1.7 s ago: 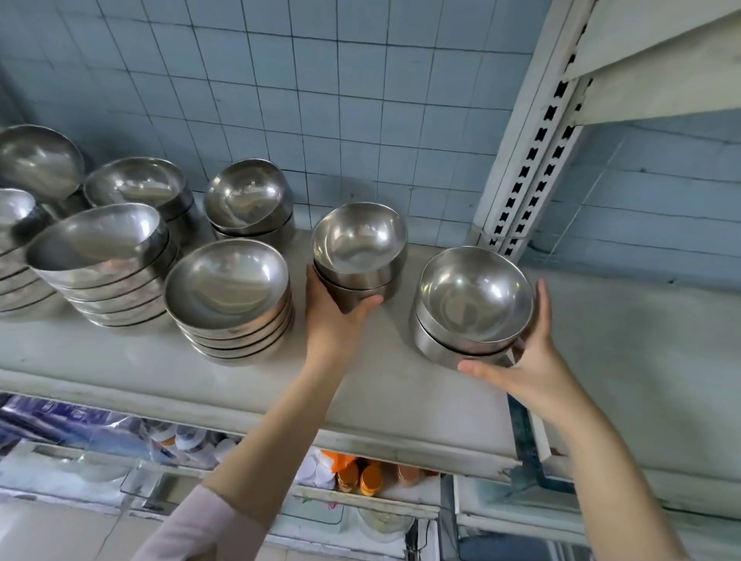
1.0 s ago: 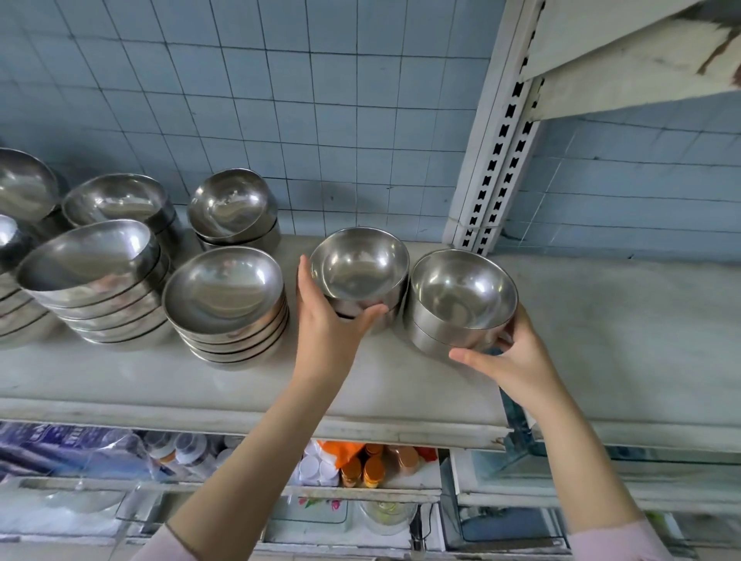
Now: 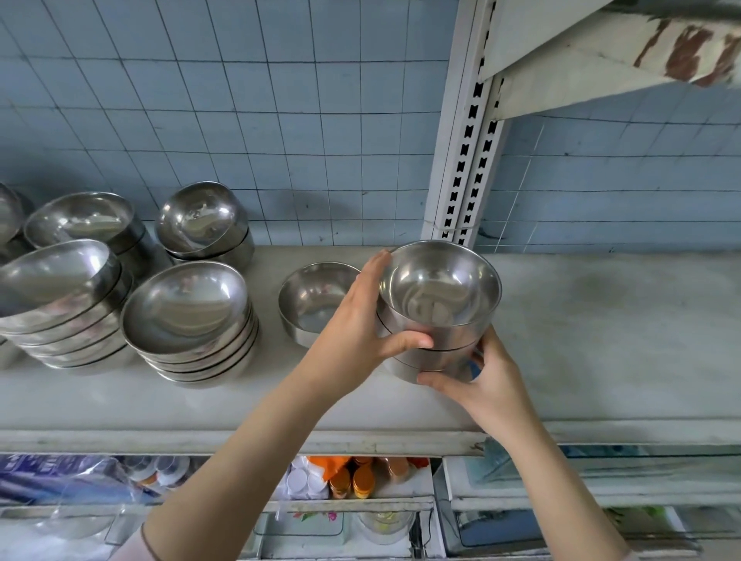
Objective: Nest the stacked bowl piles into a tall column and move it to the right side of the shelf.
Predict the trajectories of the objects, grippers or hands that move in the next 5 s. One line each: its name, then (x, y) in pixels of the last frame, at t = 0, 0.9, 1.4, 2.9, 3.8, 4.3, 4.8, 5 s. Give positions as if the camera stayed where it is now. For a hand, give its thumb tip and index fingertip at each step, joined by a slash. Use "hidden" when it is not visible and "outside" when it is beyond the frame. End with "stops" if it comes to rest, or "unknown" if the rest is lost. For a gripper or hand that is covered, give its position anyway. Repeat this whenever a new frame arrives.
nested pair of steel bowls: (433, 362) (429, 355) (431, 353) (385, 331) (319, 302) stops
stainless steel bowl: (439, 294) (439, 294) (442, 294) (385, 303) (318, 274) stops
stainless steel bowl: (320, 302) (320, 302) (312, 316) (374, 245) (303, 215) (304, 216) (310, 244) (310, 248)
stainless steel bowl: (203, 220) (203, 220) (203, 220) (203, 220) (201, 219) (216, 125) (307, 178) (302, 181)
left hand: (433, 339)/(389, 253) (391, 349)/(310, 270) (360, 344)/(277, 289) (345, 276)/(284, 167) (237, 229)/(208, 183) (256, 123)/(255, 89) (339, 204)/(352, 151) (329, 215)/(347, 150)
right hand: (418, 379)/(451, 316) (420, 379)/(452, 328) (431, 384)/(453, 341) (373, 353)/(404, 293) (298, 318)/(343, 279) (297, 317)/(340, 278) (297, 316)/(347, 275) (296, 317)/(350, 273)

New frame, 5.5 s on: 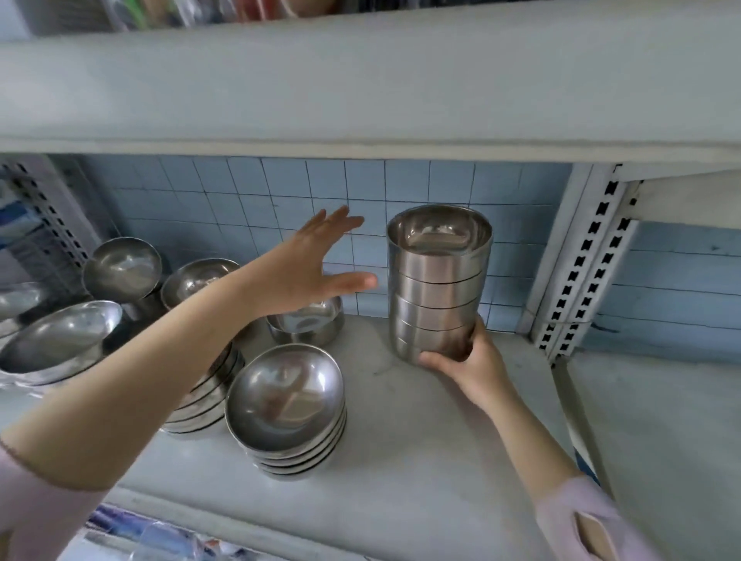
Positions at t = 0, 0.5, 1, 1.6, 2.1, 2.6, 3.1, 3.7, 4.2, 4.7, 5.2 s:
stainless steel bowl: (306, 320) (306, 320) (306, 320) (315, 293) (386, 305) (504, 461) (502, 504) (495, 500) stops
stainless steel bowl: (199, 282) (199, 282) (199, 282) (194, 279) (210, 257) (442, 411) (522, 441) (521, 459) (503, 475) stops
left hand: (376, 283)/(367, 212) (290, 297)/(276, 246) (231, 284)/(221, 239) (228, 289)/(225, 240) (262, 263)/(269, 187) (516, 463)/(483, 310) (573, 513)/(560, 375) (541, 517)/(545, 366) (226, 287)/(246, 242) (120, 267)/(130, 230) (143, 275)/(135, 237)
right hand: (417, 359)/(453, 314) (439, 354)/(465, 350) (323, 289)/(346, 300) (325, 293)/(334, 294) (427, 303)/(413, 317) (553, 477)/(546, 443) (504, 539)/(556, 457) (496, 534)/(552, 444) (327, 355)/(359, 297) (186, 273)/(235, 266) (220, 282)/(250, 285)

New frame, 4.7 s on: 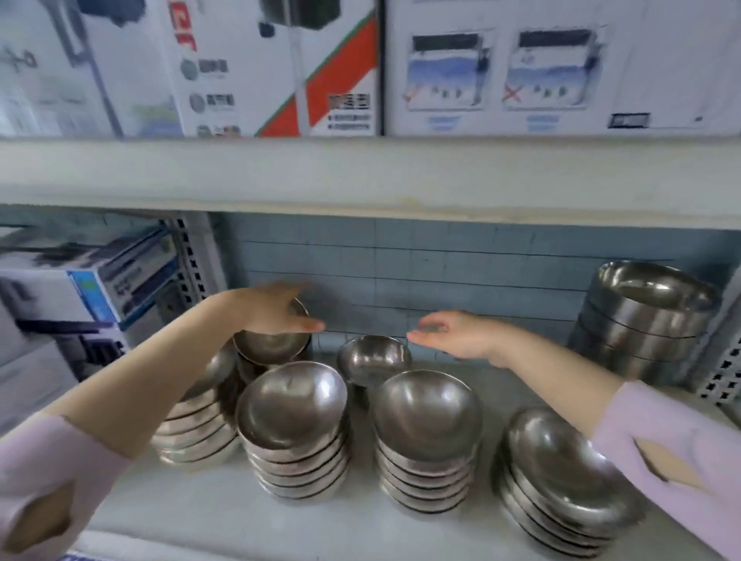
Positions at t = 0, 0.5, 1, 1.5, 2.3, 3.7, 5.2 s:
stainless steel bowl: (374, 362) (376, 366) (376, 363) (448, 307) outside outside outside
stainless steel bowl: (273, 337) (278, 332) (281, 333) (332, 294) (720, 390) outside hidden
left hand: (328, 326)/(303, 286) (313, 333)/(277, 293) (310, 341)/(283, 292) (366, 307)/(344, 249) outside outside (395, 357)/(360, 312)
right hand: (402, 332)/(415, 322) (387, 339)/(398, 340) (395, 345)/(399, 345) (489, 290)/(479, 305) outside outside (490, 342)/(476, 302)

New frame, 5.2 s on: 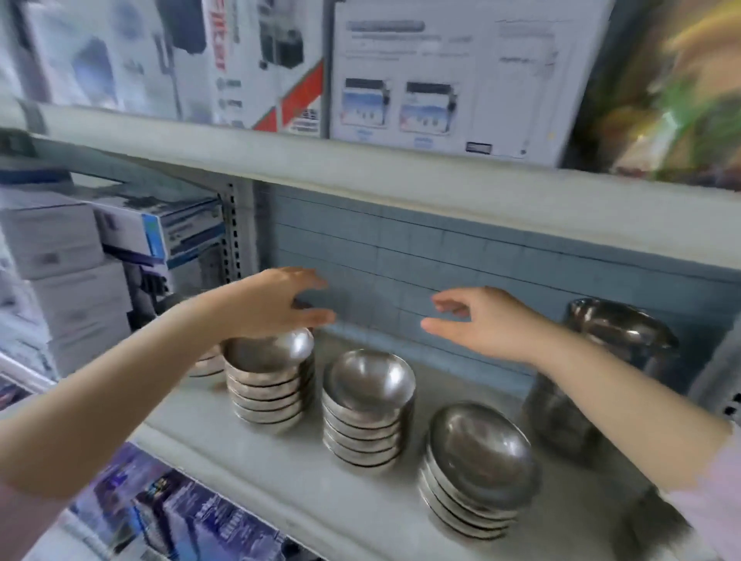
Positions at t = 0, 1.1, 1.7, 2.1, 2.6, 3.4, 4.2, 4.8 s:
stainless steel bowl: (648, 541) (648, 541) (648, 541) (648, 541) (648, 541) outside outside outside
stainless steel bowl: (665, 520) (665, 520) (665, 520) (665, 520) (665, 520) outside outside outside
stainless steel bowl: (729, 536) (729, 536) (729, 536) (729, 536) (729, 536) outside outside outside
stainless steel bowl: hidden (281, 307) (331, 257) (578, 403) outside outside outside outside
left hand: (338, 315)/(330, 283) (281, 285)/(276, 283) (295, 255)/(296, 199) (542, 439)/(503, 318) outside/(660, 446) outside/(661, 474) outside/(732, 501) outside
right hand: (416, 322)/(426, 296) (295, 299)/(305, 313) (360, 281)/(377, 262) (599, 470)/(666, 378) outside outside outside outside

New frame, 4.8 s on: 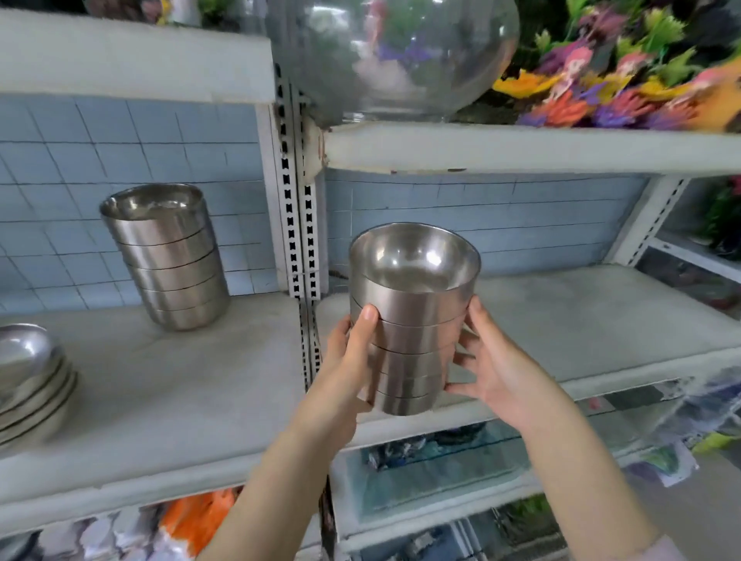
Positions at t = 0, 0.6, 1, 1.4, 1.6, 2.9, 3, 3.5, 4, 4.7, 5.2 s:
nested pair of steel bowls: (184, 304) (184, 304) (184, 304) (184, 304) (184, 304) (184, 304) (184, 304) (184, 304) (185, 302) (254, 352) (464, 377)
stainless steel bowl: (176, 275) (176, 275) (176, 275) (176, 275) (176, 275) (176, 275) (176, 275) (176, 275) (177, 277) (249, 327) (470, 346)
stainless steel bowl: (168, 251) (168, 251) (168, 251) (168, 251) (168, 251) (168, 251) (168, 251) (168, 251) (168, 254) (244, 300) (479, 316)
stainless steel bowl: (156, 213) (156, 213) (156, 213) (156, 213) (156, 213) (156, 213) (156, 213) (156, 213) (156, 211) (239, 241) (493, 256)
stainless steel bowl: (404, 401) (400, 344) (390, 332) (379, 306) stops
stainless steel bowl: (406, 384) (400, 328) (389, 314) (378, 288) stops
stainless steel bowl: (409, 362) (399, 311) (389, 297) (377, 270) (375, 268) stops
stainless steel bowl: (411, 334) (398, 291) (389, 273) (376, 249) stops
stainless steel bowl: (415, 272) (396, 245) (389, 233) (375, 215) stops
left hand: (374, 305)/(362, 307) (375, 272)/(367, 287) (391, 327)/(360, 293) (378, 298)/(357, 274) (372, 299)/(358, 273) (344, 285)/(313, 266) (304, 301)/(279, 280) (190, 312)/(117, 290) (188, 307)/(150, 275) (259, 364)/(203, 309) (476, 386)/(404, 321)
right hand: (467, 296)/(436, 299) (430, 266)/(408, 269) (407, 295)/(409, 263) (389, 270)/(397, 244) (387, 268)/(396, 242) (404, 249)/(410, 233) (384, 256)/(384, 245) (186, 222)/(225, 197) (166, 223)/(195, 202) (254, 272)/(292, 231) (529, 288)/(525, 238)

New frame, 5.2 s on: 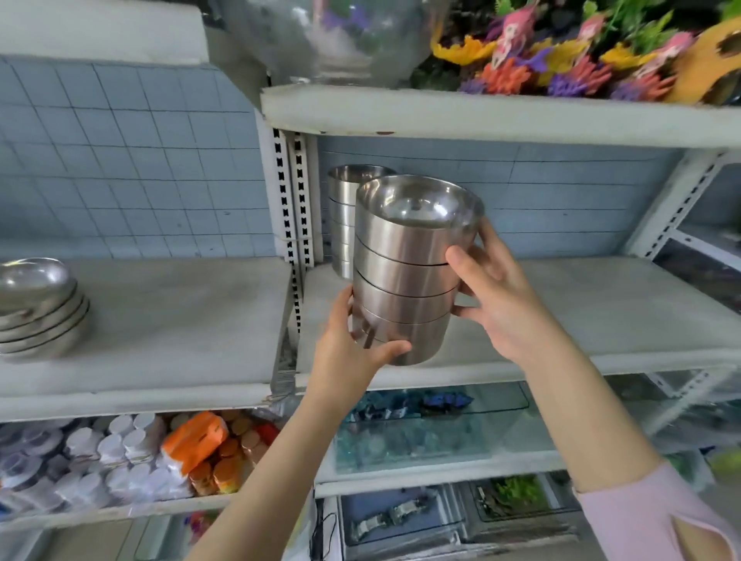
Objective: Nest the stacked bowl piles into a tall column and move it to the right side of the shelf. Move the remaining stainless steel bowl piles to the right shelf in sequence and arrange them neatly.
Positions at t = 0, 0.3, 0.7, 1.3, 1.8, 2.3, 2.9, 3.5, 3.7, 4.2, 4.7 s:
nested pair of steel bowls: (401, 335) (431, 320) (441, 298) (447, 259) (450, 256) (456, 253) (457, 251) (453, 253) (453, 253) hidden hidden
stainless steel bowl: (404, 305) (434, 297) (443, 276) (448, 237) (452, 236) (458, 233) (458, 230) (455, 232) (455, 232) hidden hidden
stainless steel bowl: (409, 276) (438, 272) (447, 255) (451, 216) (456, 216) (460, 213) (461, 212) (458, 213) (458, 213) hidden hidden
stainless steel bowl: (418, 219) (448, 225) (457, 212) (454, 185) (460, 185) (465, 183) (465, 181) (459, 185) (459, 185) hidden hidden
left hand: (408, 344)/(354, 282) (439, 330)/(391, 281) (446, 309)/(401, 269) (456, 265)/(415, 245) (456, 263)/(413, 242) (458, 219)/(416, 201) (463, 217)/(413, 193) (375, 324)/(365, 302) (289, 383)/(281, 353) outside outside
right hand: (439, 248)/(464, 206) (467, 251)/(483, 213) (479, 235)/(482, 209) (473, 198)/(473, 183) (470, 210)/(471, 192) (471, 198)/(474, 175) (474, 194)/(488, 172) (460, 305)/(456, 290) (392, 327)/(388, 305) outside outside

